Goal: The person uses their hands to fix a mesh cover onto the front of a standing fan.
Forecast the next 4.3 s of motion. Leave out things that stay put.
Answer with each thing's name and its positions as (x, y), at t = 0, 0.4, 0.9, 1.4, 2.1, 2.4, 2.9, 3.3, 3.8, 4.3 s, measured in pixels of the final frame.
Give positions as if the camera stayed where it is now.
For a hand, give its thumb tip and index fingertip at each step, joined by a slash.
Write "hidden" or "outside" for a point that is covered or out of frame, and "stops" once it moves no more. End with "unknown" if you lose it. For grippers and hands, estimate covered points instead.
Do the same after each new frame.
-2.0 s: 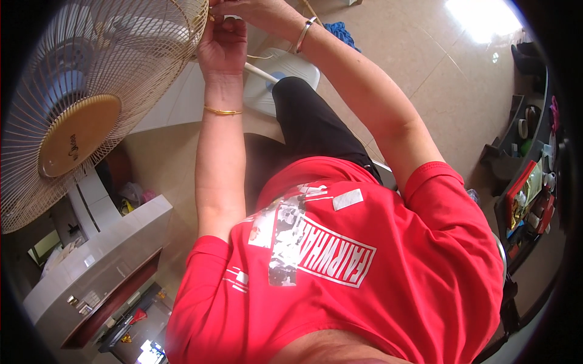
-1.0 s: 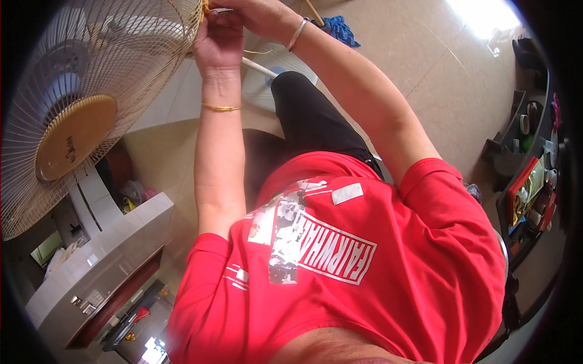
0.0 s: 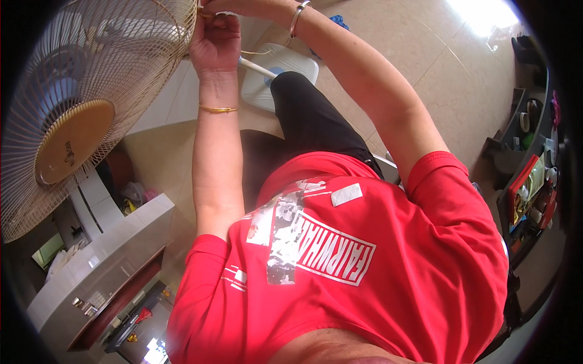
left hand: (196, 13)/(206, 1) (197, 15)/(203, 10) (199, 12)/(207, 6) (200, 12)/(208, 4) (198, 19)/(202, 14) stops
right hand: (209, 6)/(207, 6) (209, 9)/(205, 9) (206, 5)/(209, 9) (209, 7)/(208, 9) outside (206, 3)/(206, 5) (208, 8)/(205, 11) (203, 4)/(207, 9) (206, 2)/(208, 4) (204, 6)/(204, 5)

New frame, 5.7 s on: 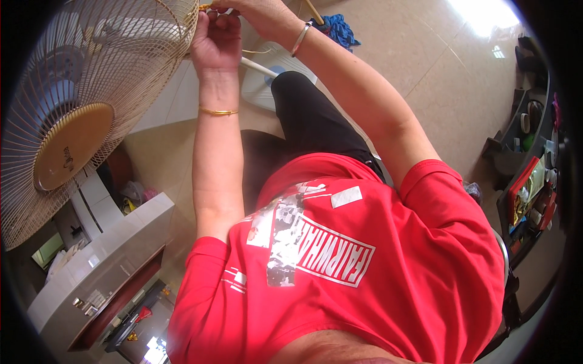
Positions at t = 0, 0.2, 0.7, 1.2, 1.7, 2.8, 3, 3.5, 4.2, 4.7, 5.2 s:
yellow twist tie wire: (204, 7) (204, 9) (212, 9) (202, 9) (199, 12) (207, 7) (206, 7) (209, 14) (235, 9) (238, 14) (239, 14)
left hand: (201, 14)/(204, 11) (202, 14)/(206, 9) (202, 13)/(207, 6) (202, 16)/(209, 10) (202, 15)/(207, 9) (199, 26)/(201, 24) (193, 38)/(196, 34) (185, 46)/(188, 37) (190, 47)/(189, 39) (195, 44)/(194, 35) (196, 42)/(193, 35)
right hand: outside (217, 6)/(212, 5) (208, 0)/(202, 7) (207, 2)/(207, 11) outside/(210, 4) outside outside/(220, 1) (207, 7)/(206, 5) (234, 2)/(232, 3) stops

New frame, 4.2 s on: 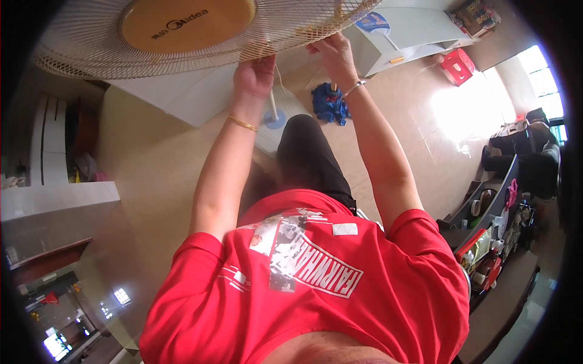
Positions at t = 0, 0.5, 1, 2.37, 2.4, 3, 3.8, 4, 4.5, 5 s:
yellow twist tie wire: (310, 44) (311, 49) (312, 49) (322, 44) (322, 45) (317, 45) (312, 39) (314, 40) (325, 42) (322, 43)
right hand: (315, 39)/(311, 37) (316, 40)/(314, 36) (319, 39)/(318, 38) (325, 32)/(321, 31) (325, 32)/(321, 31) (327, 32)/(318, 31) (323, 33)/(319, 29) (325, 32)/(320, 27) (325, 36)/(319, 30) (328, 29)/(321, 28)

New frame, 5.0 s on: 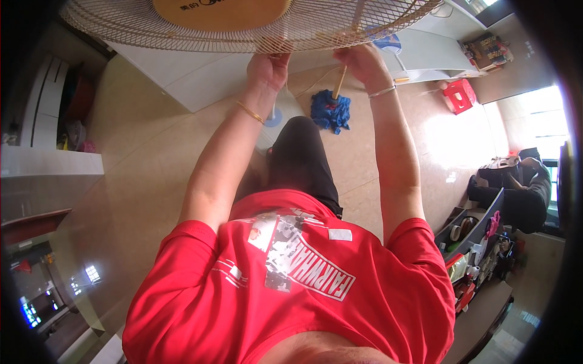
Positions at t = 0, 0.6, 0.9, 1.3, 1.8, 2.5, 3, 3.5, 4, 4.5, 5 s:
yellow twist tie wire: (336, 50) (343, 65) (331, 72) (334, 48) (330, 49) (327, 52) (325, 51) (324, 51) (325, 50) (325, 51) (312, 86)
left hand: (268, 43)/(273, 38) (272, 42)/(274, 38) (274, 41)/(275, 38) (277, 41)/(276, 37) (278, 42)/(280, 37) (276, 42)/(279, 39) (278, 42)/(280, 37) (277, 43)/(280, 37) (278, 42)/(281, 37) (277, 42)/(280, 36) (280, 47)/(281, 42)
right hand: (345, 39)/(338, 36) (347, 66)/(344, 65) (338, 66)/(333, 63) (332, 50)/(334, 48) (329, 49)/(333, 54) (328, 48)/(328, 55) (329, 45)/(329, 52) (329, 45)/(330, 49) (330, 45)/(329, 40) (327, 46)/(330, 48) (318, 75)/(313, 71)

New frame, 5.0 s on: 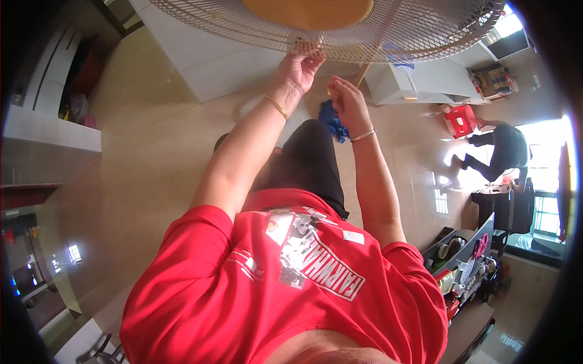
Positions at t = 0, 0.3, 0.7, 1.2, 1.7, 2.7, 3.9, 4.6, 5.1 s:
yellow twist tie wire: (331, 91) (311, 99) (294, 108) (284, 121) (282, 108) (276, 107) (282, 89) (282, 60) (284, 54)
left hand: (307, 48)/(308, 45) (292, 70)/(295, 65) (294, 98)/(296, 100) (279, 126)/(283, 129) (280, 107)/(285, 106) (281, 111)/(281, 115) (265, 80)/(269, 81) (274, 46)/(275, 41) (276, 41)/(276, 39)
right hand: (339, 81)/(333, 77) (319, 94)/(313, 86) (289, 112)/(297, 74) (281, 128)/(273, 95) (288, 113)/(285, 107) (286, 113)/(281, 105) (289, 95)/(285, 98) (287, 62)/(284, 63) (289, 56)/(283, 54)

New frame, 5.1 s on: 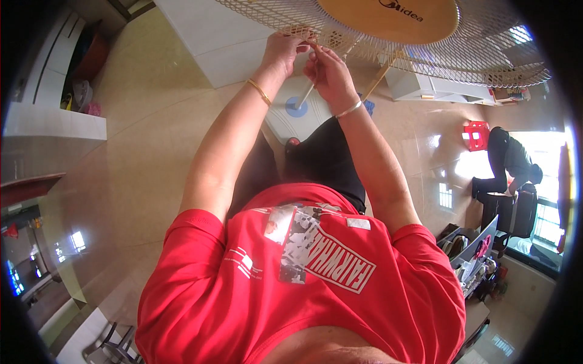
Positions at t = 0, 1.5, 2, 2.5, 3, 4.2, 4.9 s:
left hand: (307, 31)/(307, 29) (310, 35)/(316, 33) (308, 34)/(313, 32) (310, 36)/(318, 35) (311, 35)/(315, 29) stops
right hand: (321, 49)/(314, 47) (323, 41)/(316, 39) (320, 44)/(317, 39) (324, 44)/(320, 39) (323, 44)/(317, 38) (322, 35)/(322, 29) (322, 37)/(321, 32)

